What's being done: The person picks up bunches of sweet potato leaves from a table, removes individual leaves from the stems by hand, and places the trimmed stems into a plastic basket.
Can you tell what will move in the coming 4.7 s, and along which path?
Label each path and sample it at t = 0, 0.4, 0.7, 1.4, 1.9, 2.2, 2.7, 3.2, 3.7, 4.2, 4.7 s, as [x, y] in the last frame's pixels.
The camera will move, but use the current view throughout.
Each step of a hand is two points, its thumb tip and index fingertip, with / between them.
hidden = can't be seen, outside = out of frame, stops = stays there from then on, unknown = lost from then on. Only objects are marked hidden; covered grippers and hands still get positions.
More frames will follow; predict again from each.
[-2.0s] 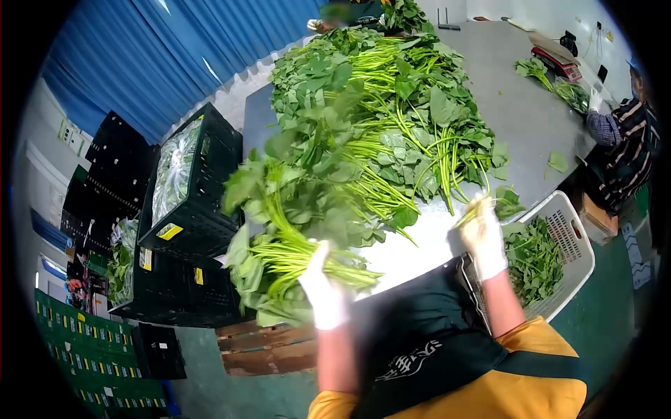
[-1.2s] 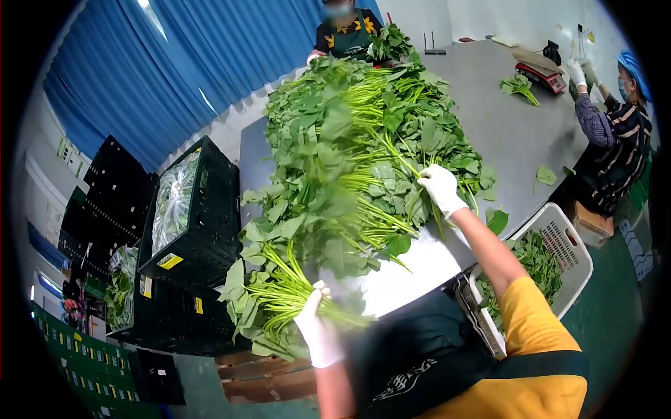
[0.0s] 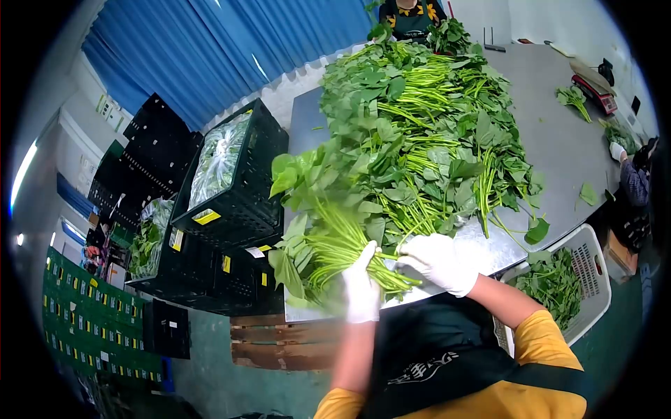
thick bunch of sweet potato leaves: [330, 243] [341, 239] [289, 242] [318, 257] [362, 235] [367, 230] [333, 244] [330, 247] [335, 252] [331, 253] [358, 236]
left hand: [376, 253]/[377, 245] [382, 264]/[383, 250] [312, 252]/[319, 237] [353, 265]/[354, 258] [408, 256]/[399, 241] [414, 258]/[403, 243] [372, 257]/[371, 245] [355, 256]/[347, 246] [364, 254]/[357, 248] [369, 256]/[361, 246] [399, 259]/[384, 241]
right hand: [406, 260]/[402, 249] [436, 262]/[429, 257] [542, 244]/[546, 224] [457, 237]/[449, 245] [435, 270]/[429, 277] [433, 273]/[428, 267] [512, 232]/[505, 224] [486, 209]/[490, 210] [471, 217]/[464, 211] [415, 264]/[412, 255] [411, 273]/[407, 267]

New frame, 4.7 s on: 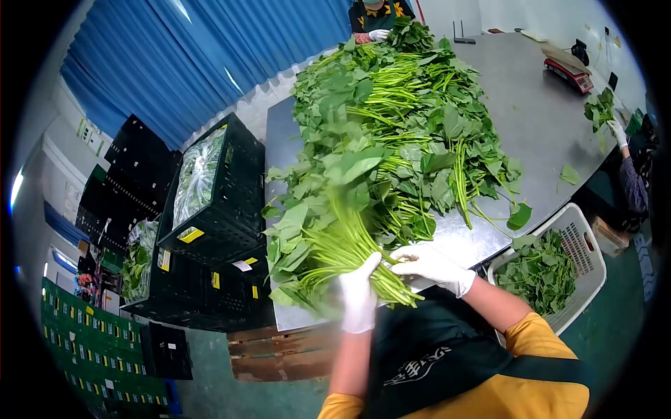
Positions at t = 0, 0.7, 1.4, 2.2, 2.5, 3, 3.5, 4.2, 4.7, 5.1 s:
thick bunch of sweet potato leaves: [338, 239] [301, 233] [292, 264] [244, 340] [277, 385] [358, 330] [509, 299] [548, 305] [531, 308] [403, 282]
curved knife with wooden handle: hidden hidden hidden [305, 296] [304, 292] [424, 235] [527, 263] [550, 282] [543, 236] [498, 254]
left hand: [380, 257]/[364, 242] [319, 258]/[315, 246] [351, 282]/[342, 270] [293, 345]/[292, 332] [287, 361]/[278, 357] [376, 288]/[376, 287] [516, 270]/[506, 266] [534, 266]/[535, 258] [522, 277]/[527, 264] [347, 251]/[340, 241]
right hand: [394, 270]/[389, 265] [544, 210]/[528, 191] [348, 317]/[337, 290] [315, 362]/[312, 353] [304, 303]/[309, 287] [422, 256]/[422, 250] [525, 271]/[531, 268] [550, 289]/[553, 284] [546, 237]/[548, 241] [498, 264]/[507, 248]

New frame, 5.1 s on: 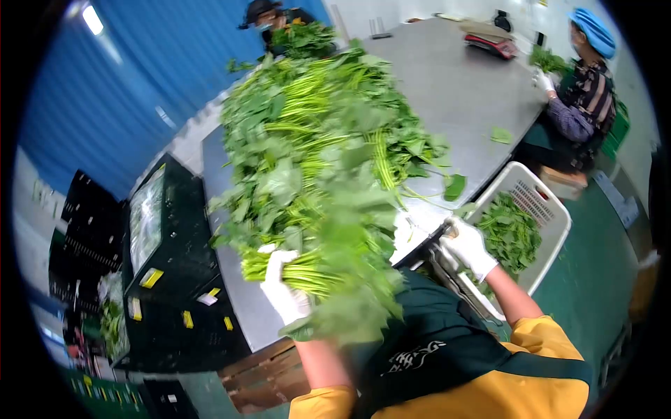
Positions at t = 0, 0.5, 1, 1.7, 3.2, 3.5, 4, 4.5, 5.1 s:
thick bunch of sweet potato leaves: [330, 274] [185, 330] [207, 285] [419, 55] [458, 95] stops
curved knife with wooden handle: [440, 228] hidden hidden [275, 296] stops
loose bunch of sweet potato stems: hidden hidden hidden hidden [312, 198] [316, 195] [292, 216] [307, 219] [273, 249]
left hand: [280, 259]/[272, 251] [203, 322]/[187, 320] [317, 253]/[311, 218] [383, 262]/[383, 240] [371, 258]/[363, 241] [366, 256]/[358, 241] [315, 242]/[313, 233] [324, 232]/[330, 228] [274, 247]/[282, 246]
right hand: [444, 238]/[449, 220] [282, 291]/[273, 285] [324, 285]/[301, 244] [443, 112]/[449, 93] [365, 193]/[368, 194] [361, 221]/[356, 223] [351, 250]/[346, 255] [380, 235]/[377, 239] [516, 173]/[505, 164]

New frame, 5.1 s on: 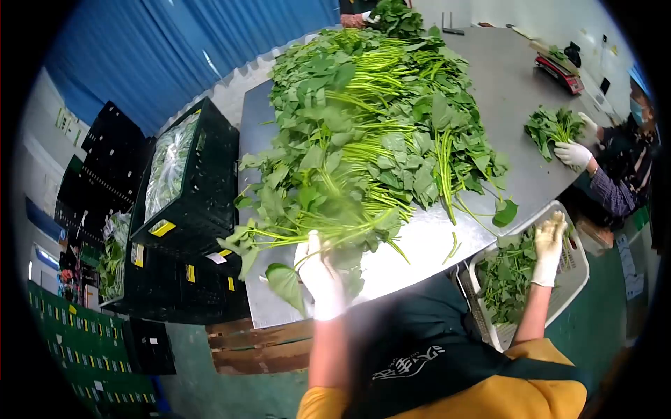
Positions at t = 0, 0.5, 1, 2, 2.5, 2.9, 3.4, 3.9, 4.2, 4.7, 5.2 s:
loose bunch of sweet potato stems: [309, 237] [369, 213] [335, 221] [325, 235] [295, 232] [314, 234] [339, 219] [322, 215] [329, 220] [271, 252] [273, 259]
left hand: [312, 235]/[320, 235] [396, 248]/[393, 242] [376, 248]/[378, 248] [382, 263]/[383, 258] [325, 266]/[319, 258] [352, 250]/[355, 244] [385, 238]/[385, 237] [356, 232]/[358, 234] [372, 238]/[374, 237] [312, 251]/[314, 252] [310, 259]/[314, 254]
right hand: [567, 222]/[558, 208] [407, 252]/[398, 244] [492, 229]/[488, 225] [447, 244]/[439, 242] [398, 258]/[407, 250] [406, 246]/[404, 248] [394, 249]/[388, 246] [472, 228]/[465, 227] [509, 216]/[492, 207] [439, 254]/[437, 250] [358, 223]/[364, 214]

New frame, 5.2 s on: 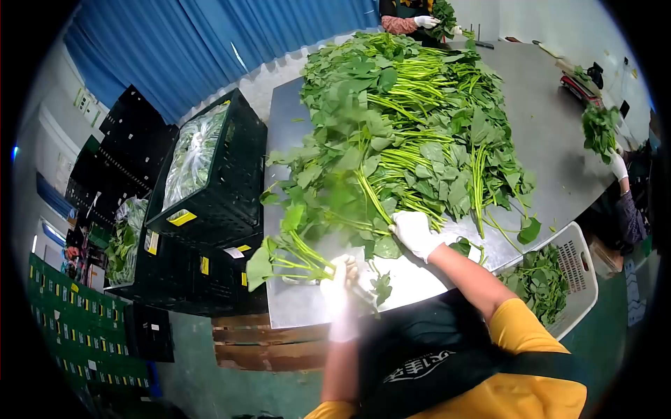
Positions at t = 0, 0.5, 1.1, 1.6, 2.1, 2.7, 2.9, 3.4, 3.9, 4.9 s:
loose bunch of sweet potato stems: [304, 260] [342, 230] [269, 272] [268, 274] [331, 237] [349, 232] [338, 251] [377, 230] [359, 225] [363, 232]
left hand: [343, 262]/[346, 258] [385, 248]/[387, 245] [288, 272]/[296, 265] [309, 271]/[311, 267] [375, 250]/[373, 241] [389, 258]/[386, 253] [383, 256]/[379, 249] [420, 255]/[421, 248] [394, 252]/[393, 246] [391, 247]/[391, 248]
right hand: [389, 230]/[395, 222] [402, 269]/[399, 263] [406, 230]/[406, 220] [385, 217]/[383, 221] [406, 249]/[397, 257] [410, 266]/[405, 262] [416, 258]/[407, 269] [424, 261]/[418, 261] [431, 251]/[424, 249] [418, 259]/[419, 259]

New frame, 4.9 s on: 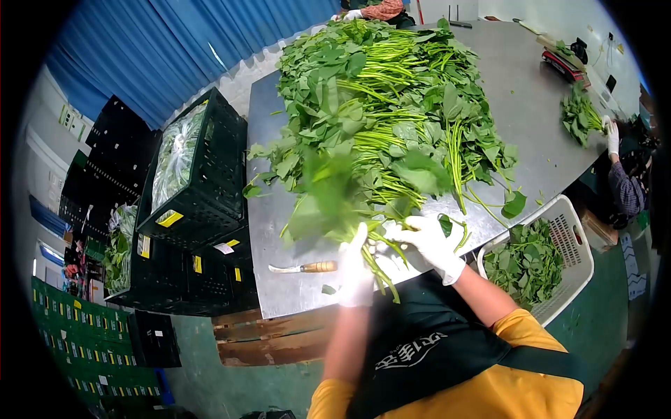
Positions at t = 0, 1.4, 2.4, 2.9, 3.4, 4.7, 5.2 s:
loose bunch of sweet potato stems: [338, 215] [367, 209] [366, 206] [348, 217] [359, 208] [309, 217] [285, 230]
left hand: [367, 228]/[368, 229] [399, 232]/[402, 230] [399, 235]/[401, 233] [375, 227]/[381, 222] [403, 220]/[402, 212] [345, 226]/[341, 215] [330, 228]/[320, 216]
right hand: [394, 238]/[396, 239] [412, 228]/[410, 223] [413, 231]/[412, 226] [456, 203]/[463, 197] [435, 223]/[429, 220] [416, 125]/[412, 115] [431, 126]/[430, 130]

